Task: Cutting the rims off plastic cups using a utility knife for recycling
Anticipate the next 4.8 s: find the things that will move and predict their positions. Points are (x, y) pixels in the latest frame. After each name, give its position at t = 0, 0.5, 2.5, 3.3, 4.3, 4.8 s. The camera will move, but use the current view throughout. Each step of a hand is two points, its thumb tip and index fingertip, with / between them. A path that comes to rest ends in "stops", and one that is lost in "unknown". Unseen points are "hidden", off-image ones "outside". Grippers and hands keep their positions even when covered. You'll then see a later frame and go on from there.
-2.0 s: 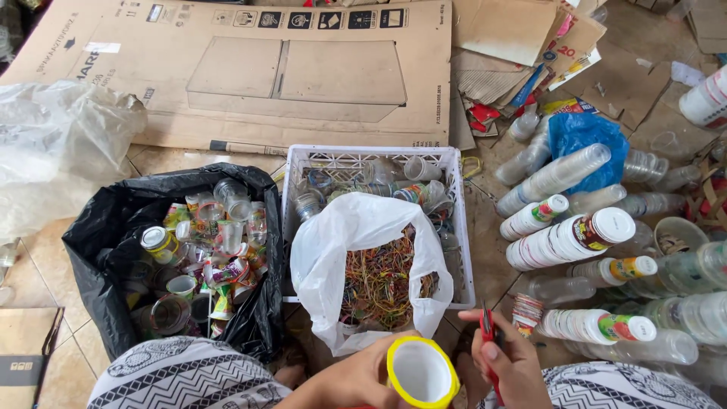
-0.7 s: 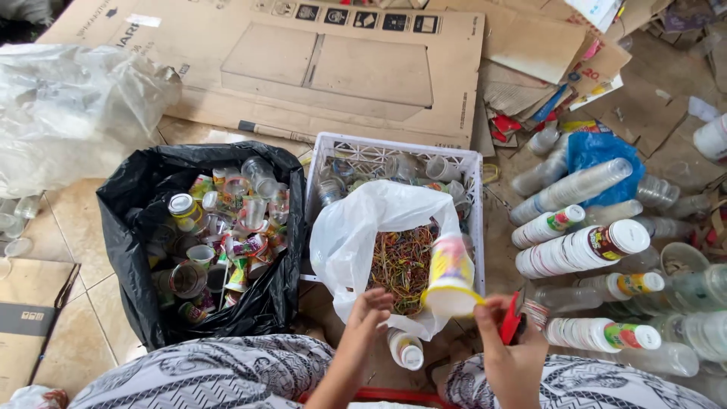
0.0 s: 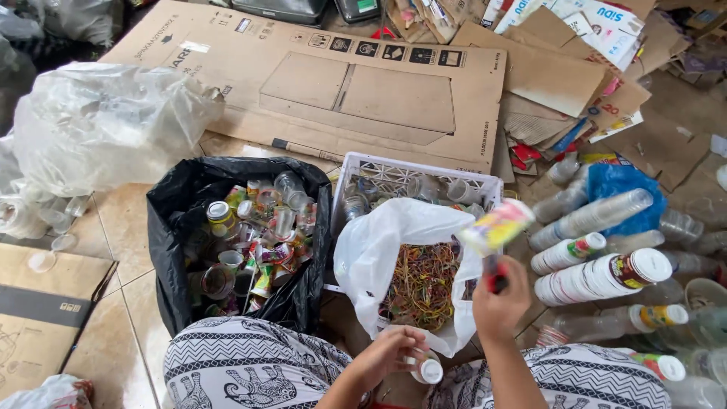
yellow printed plastic cup: (495, 227) (405, 311) (415, 251) (407, 266) (412, 278) (415, 278)
red utility knife: (494, 274) (453, 326) (446, 319) (442, 354) (448, 367) (449, 371)
left hand: (408, 340)/(421, 339) (402, 314)/(407, 310) (421, 274)/(412, 257) (395, 279)/(409, 265) (408, 297)/(411, 264) (410, 294)/(408, 263)
right hand: (486, 267)/(495, 258) (434, 332)/(434, 330) (453, 317)/(448, 304) (444, 328)/(429, 331) stops

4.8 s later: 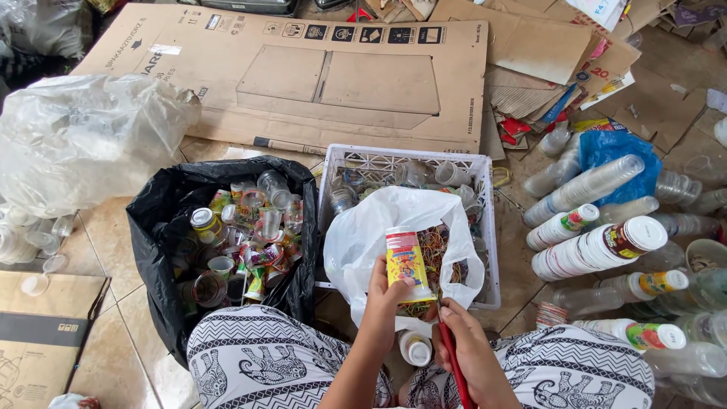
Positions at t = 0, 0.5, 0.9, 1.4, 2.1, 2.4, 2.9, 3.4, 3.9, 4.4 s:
left hand: (404, 282)/(400, 253) (407, 279)/(392, 251) (412, 280)/(388, 251) (414, 291)/(405, 246) (417, 294)/(405, 247) (419, 295)/(398, 247) (423, 300)/(396, 246) (426, 298)/(390, 243) (424, 297)/(386, 246) (431, 297)/(393, 247)
right hand: (445, 313)/(428, 316) (444, 312)/(427, 320) (443, 312)/(430, 315) (454, 307)/(444, 305) (456, 307)/(435, 325) (456, 306)/(439, 329) (456, 305)/(443, 331) (455, 305)/(445, 331) (455, 306)/(442, 330) (459, 301)/(445, 325)

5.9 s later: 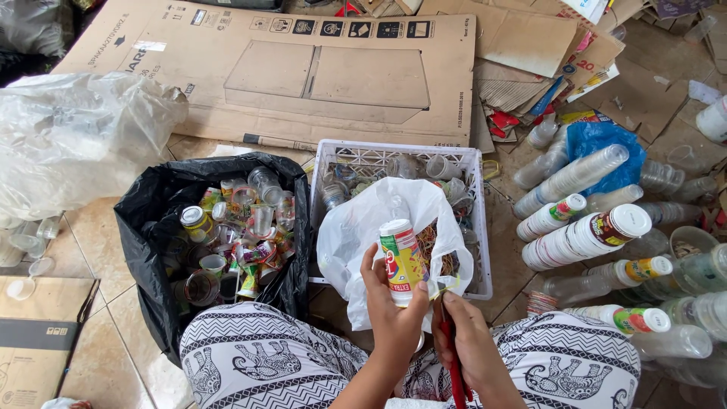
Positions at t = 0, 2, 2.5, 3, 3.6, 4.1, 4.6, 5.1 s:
yellow printed plastic cup: (403, 262) (374, 248) (373, 248) (372, 247) (399, 263) stops
left hand: (422, 289)/(379, 245) (379, 275)/(354, 243) (380, 274)/(354, 243) (378, 272)/(353, 242) (409, 290)/(377, 244) (410, 289)/(374, 243) (417, 294)/(381, 245) (414, 291)/(368, 245)

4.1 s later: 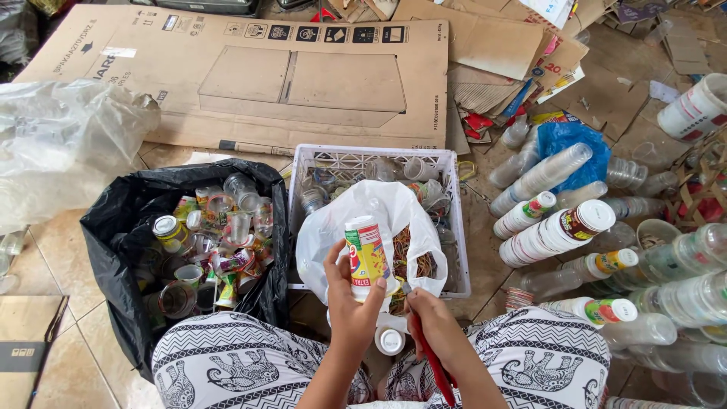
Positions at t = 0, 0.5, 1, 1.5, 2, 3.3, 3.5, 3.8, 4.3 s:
yellow printed plastic cup: (368, 258) (375, 260) (372, 261) (384, 261) (384, 259) (378, 280) (332, 262) (364, 272) (334, 264)
red utility knife: (424, 344) (423, 341) (422, 343) (425, 343) (423, 340) (429, 314) (408, 317) (422, 333) (436, 331)
left hand: (382, 284)/(346, 241) (389, 289)/(352, 242) (386, 286)/(340, 243) (396, 286)/(347, 242) (399, 281)/(355, 242) (366, 283)/(343, 253) (328, 284)/(301, 248) (358, 294)/(350, 254) (333, 278)/(283, 261)
right hand: (415, 294)/(406, 313) (415, 293)/(406, 312) (413, 300)/(398, 309) (420, 295)/(409, 312) (423, 287)/(409, 311) (414, 313)/(423, 309) (391, 315)/(395, 306) (390, 274)/(395, 270) (416, 282)/(459, 266)

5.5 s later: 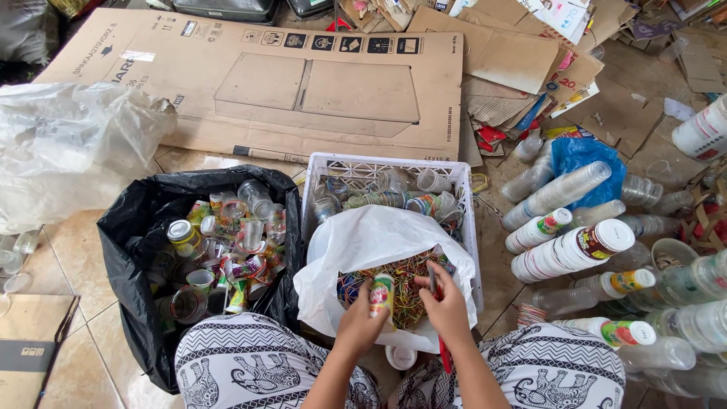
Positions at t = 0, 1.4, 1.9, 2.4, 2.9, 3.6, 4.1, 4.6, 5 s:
yellow printed plastic cup: (381, 297) (369, 281) (375, 285) (374, 286) (378, 292) (374, 292) (380, 297) stops
red utility knife: (440, 322) (410, 351) (411, 360) (413, 362) (415, 364) (412, 368) stops
left hand: (386, 311)/(367, 279) (360, 296)/(366, 282) (367, 303)/(365, 273) (371, 303)/(354, 270) (383, 313)/(361, 268) (378, 313)/(354, 272) (385, 321)/(361, 275) stops
right hand: (424, 294)/(429, 262) (411, 321)/(399, 328) (404, 321)/(393, 338) (405, 323)/(397, 339) (410, 320)/(398, 335) (408, 329)/(395, 338) (413, 322)/(398, 338) (414, 322)/(402, 341) (414, 325)/(402, 343)

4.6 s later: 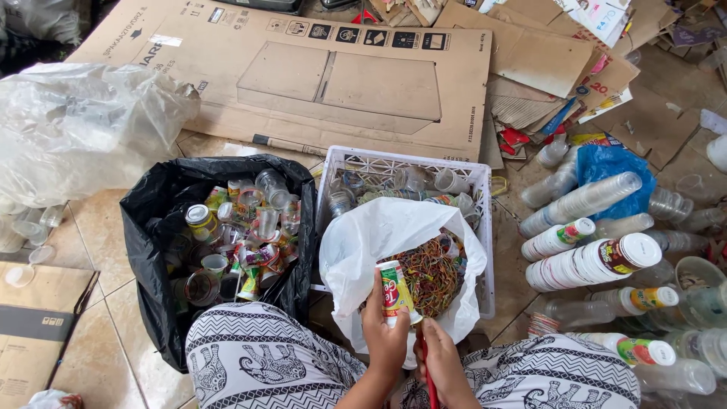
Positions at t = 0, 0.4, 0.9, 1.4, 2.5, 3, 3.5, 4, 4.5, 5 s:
yellow printed plastic cup: (396, 292) (396, 293) (399, 291) (401, 292) (413, 285) stops
red utility knife: (426, 364) (427, 368) (430, 367) (431, 368) (454, 365) (456, 367) (453, 372) (451, 367) (456, 372) (457, 373)
left hand: (403, 315)/(378, 269) (404, 315)/(381, 270) (409, 314)/(383, 269) (412, 313)/(386, 269) (420, 309)/(408, 270) (425, 310)/(399, 267) (423, 329)/(400, 265) (416, 332)/(409, 272) (418, 323)/(404, 270) (424, 318)/(400, 267)
right hand: (429, 320)/(415, 338) (428, 322)/(415, 340) (430, 322)/(417, 338) (431, 326)/(418, 331) (450, 317)/(439, 335) (447, 323)/(440, 338) (447, 331)/(436, 337) (448, 343)/(440, 357) (448, 337)/(435, 343) (449, 331)/(442, 342)

